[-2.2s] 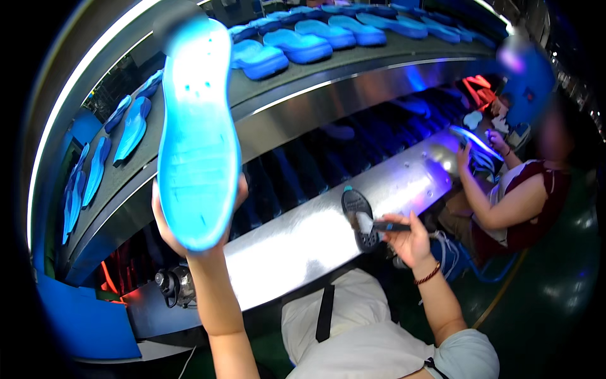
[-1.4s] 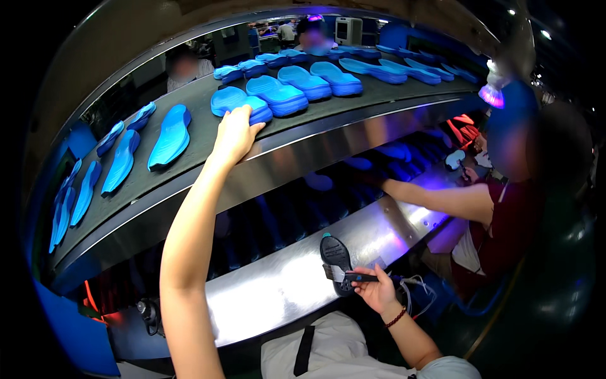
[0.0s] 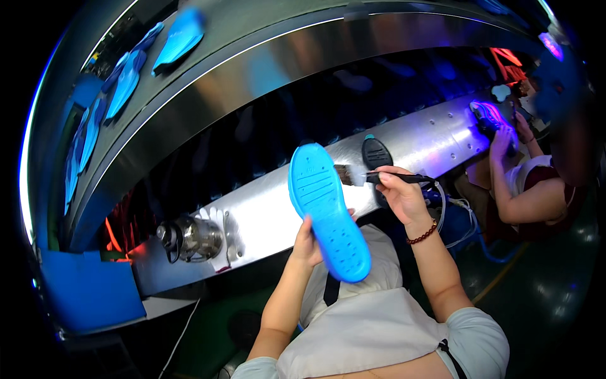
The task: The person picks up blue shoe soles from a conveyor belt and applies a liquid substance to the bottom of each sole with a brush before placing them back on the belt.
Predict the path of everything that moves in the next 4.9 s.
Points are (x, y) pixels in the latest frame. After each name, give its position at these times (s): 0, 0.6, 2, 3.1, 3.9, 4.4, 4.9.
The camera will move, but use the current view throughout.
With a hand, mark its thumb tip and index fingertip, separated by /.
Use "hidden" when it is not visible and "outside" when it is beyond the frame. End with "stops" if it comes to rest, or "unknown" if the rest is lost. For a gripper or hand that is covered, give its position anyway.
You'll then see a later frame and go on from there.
blue shoe sole: (328, 212) (334, 211) (297, 190) (247, 161) (334, 156) (326, 202) (309, 193)
black-handled glue brush: (379, 177) (348, 166) (352, 200) (353, 201) (356, 204) (385, 213) (372, 196)
left hand: (303, 215)/(341, 203) (288, 207)/(342, 189) (246, 196)/(294, 165) (196, 179)/(254, 129) (284, 187)/(310, 167) (285, 195)/(310, 198) (242, 190)/(270, 188)
right hand: (385, 176)/(379, 168) (347, 164)/(343, 159) (340, 221)/(333, 209) (356, 213)/(347, 199) (349, 229)/(336, 218) (375, 229)/(362, 223) (370, 213)/(360, 202)

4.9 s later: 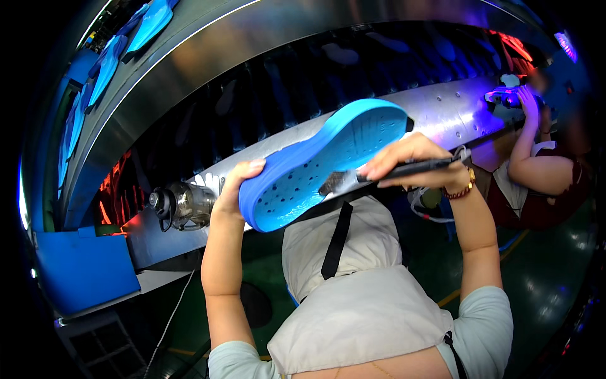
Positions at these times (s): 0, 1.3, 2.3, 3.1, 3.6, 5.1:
blue shoe sole: (322, 166) (304, 169) (269, 118) (289, 108) (318, 113) (343, 163)
black-handled glue brush: (388, 172) (357, 182) (367, 176) (363, 226) (381, 239) (412, 111)
left hand: (252, 161)/(281, 160) (243, 153)/(294, 124) (215, 150)/(268, 105) (253, 148)/(285, 118) (266, 137)/(301, 121) (305, 166)/(337, 163)
right hand: (385, 189)/(375, 178) (343, 201)/(337, 188) (375, 179)/(363, 167) (358, 227)/(351, 213) (372, 244)/(364, 232) (402, 115)/(395, 109)

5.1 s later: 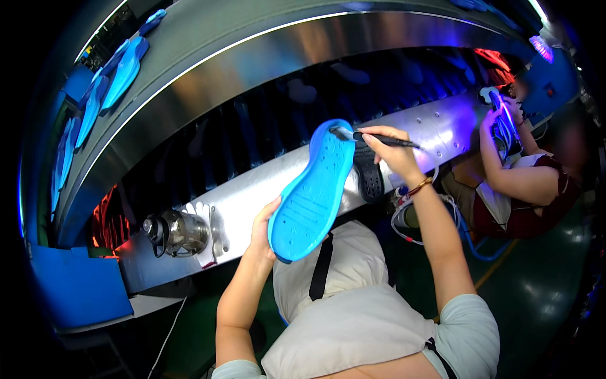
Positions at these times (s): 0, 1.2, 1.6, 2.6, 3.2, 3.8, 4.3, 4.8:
blue shoe sole: (313, 191) outside stops
black-handled glue brush: (374, 138) (398, 184) (385, 184) (387, 179) (383, 179) (389, 174) (397, 171) (402, 171)
left hand: (279, 196)/(309, 191) (235, 55)/(225, 48) (231, 57)/(221, 49) (231, 55)/(227, 46) (226, 56)/(225, 43) (221, 56)/(219, 45) (232, 52)/(229, 42) (239, 51)/(234, 40)
right hand: (364, 143)/(359, 138) (410, 179)/(398, 180) (399, 177)/(386, 177) (401, 173)/(389, 173) (392, 174)/(384, 172) (400, 167)/(388, 166) (412, 165)/(400, 163) (414, 165)/(404, 164)

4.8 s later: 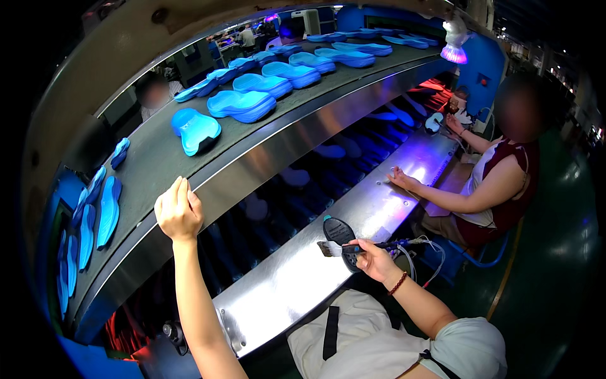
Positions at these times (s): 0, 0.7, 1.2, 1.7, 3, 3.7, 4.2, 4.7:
blue shoe sole: (241, 105) (241, 105) (241, 105) (241, 105) (241, 105) (241, 105) (241, 105) (229, 101)
black-handled glue brush: (352, 249) (353, 248) (353, 245) (352, 245) (398, 226) (401, 231) (386, 237) (381, 238)
right hand: (362, 241)/(352, 243) (362, 241)/(353, 243) (360, 240)/(351, 241) (361, 239)/(351, 240) (413, 223)/(403, 223) (411, 227)/(403, 226) (397, 231)/(388, 232) (390, 231)/(381, 233)

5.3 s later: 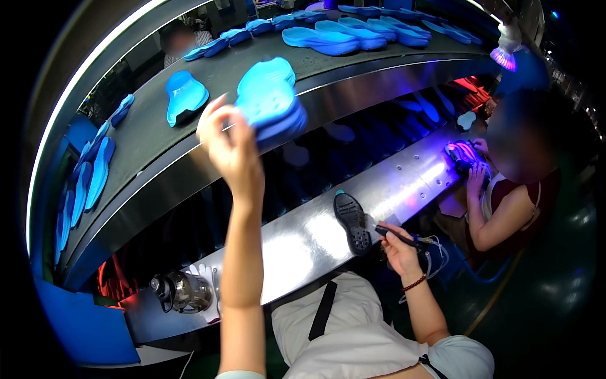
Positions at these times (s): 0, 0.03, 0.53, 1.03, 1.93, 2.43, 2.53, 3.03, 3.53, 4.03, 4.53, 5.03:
blue shoe sole: (269, 100) (261, 114) (302, 268) (306, 268) (301, 271) (294, 262) (294, 256) (250, 250) (226, 251) (227, 216) (295, 220) (312, 262)
black-handled glue brush: (391, 234) (392, 233) (361, 230) (315, 222) (312, 239) (328, 275) (322, 251) (320, 265) (337, 283) (319, 265) (339, 295) (341, 282)
left hand: (242, 114)/(233, 107) (236, 130)/(231, 119) (292, 276)/(315, 257) (265, 265)/(315, 249) (255, 269)/(303, 248) (250, 264)/(286, 238) (247, 261)/(283, 235) (212, 269)/(260, 225) (189, 274)/(223, 222) (212, 267)/(251, 219) (257, 271)/(279, 242) (274, 265)/(299, 263)
right hand: (390, 234)/(386, 224) (390, 233)/(386, 224) (368, 229)/(362, 220) (315, 222)/(311, 216) (308, 251)/(302, 240) (321, 281)/(310, 271) (320, 266)/(310, 255) (323, 283)/(311, 274) (334, 288)/(323, 279) (324, 273)/(313, 263) (336, 305)/(321, 299) (341, 297)/(328, 294)

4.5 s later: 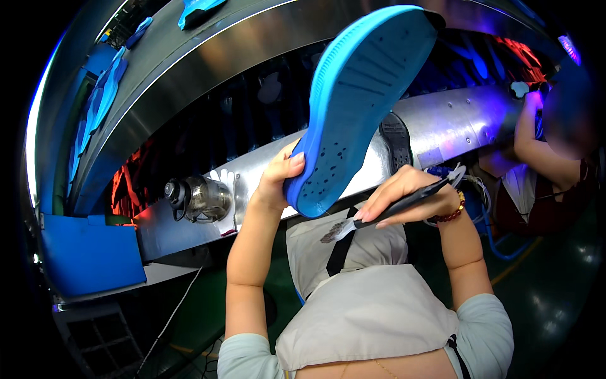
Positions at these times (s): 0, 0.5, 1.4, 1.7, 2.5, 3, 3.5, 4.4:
blue shoe sole: (355, 109) (361, 165) (330, 164) (313, 156) (305, 158) (283, 139) (284, 107) (314, 101)
black-handled glue brush: (388, 208) (394, 192) (407, 182) (378, 168) (369, 212) (378, 193) (374, 175) (380, 201)
left hand: (299, 160)/(327, 136) (319, 159)/(343, 166) (262, 149)/(294, 152) (267, 144)/(321, 125) (259, 145)/(314, 118) (225, 134)/(284, 100) (245, 156)/(288, 114) (264, 137)/(292, 112)
right hand: (382, 220)/(367, 208) (391, 211)/(378, 202) (406, 193)/(399, 180) (377, 174)/(370, 162) (351, 212)/(345, 201) (373, 207)/(366, 193) (379, 187)/(372, 173) (376, 206)/(369, 192)

